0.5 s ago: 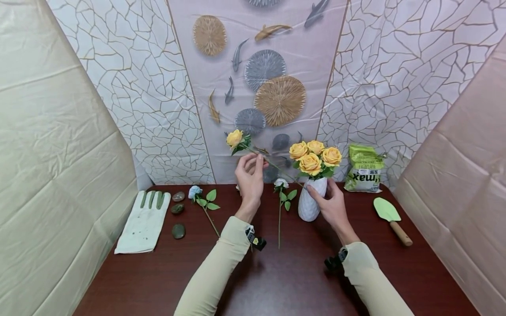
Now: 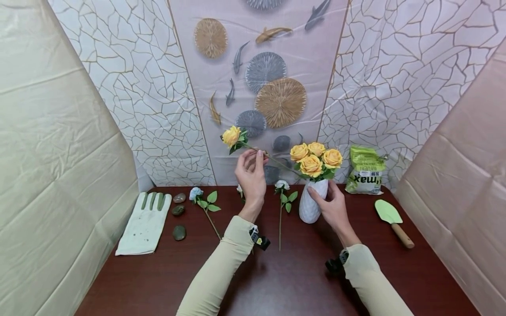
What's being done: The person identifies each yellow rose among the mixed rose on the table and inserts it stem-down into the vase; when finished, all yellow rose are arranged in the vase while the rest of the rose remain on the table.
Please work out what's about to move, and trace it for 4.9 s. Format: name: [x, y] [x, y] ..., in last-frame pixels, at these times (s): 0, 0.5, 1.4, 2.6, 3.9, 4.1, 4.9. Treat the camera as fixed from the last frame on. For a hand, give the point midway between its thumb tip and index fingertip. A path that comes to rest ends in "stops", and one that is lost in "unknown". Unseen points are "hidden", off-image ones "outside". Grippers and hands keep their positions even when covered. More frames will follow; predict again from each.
yellow rose: [239, 141] [254, 142] [263, 148] [281, 148] [294, 150] [294, 154] [297, 167]
left hand: [264, 151] [278, 154] [286, 160] [301, 165] [305, 166] [307, 165] [309, 171]

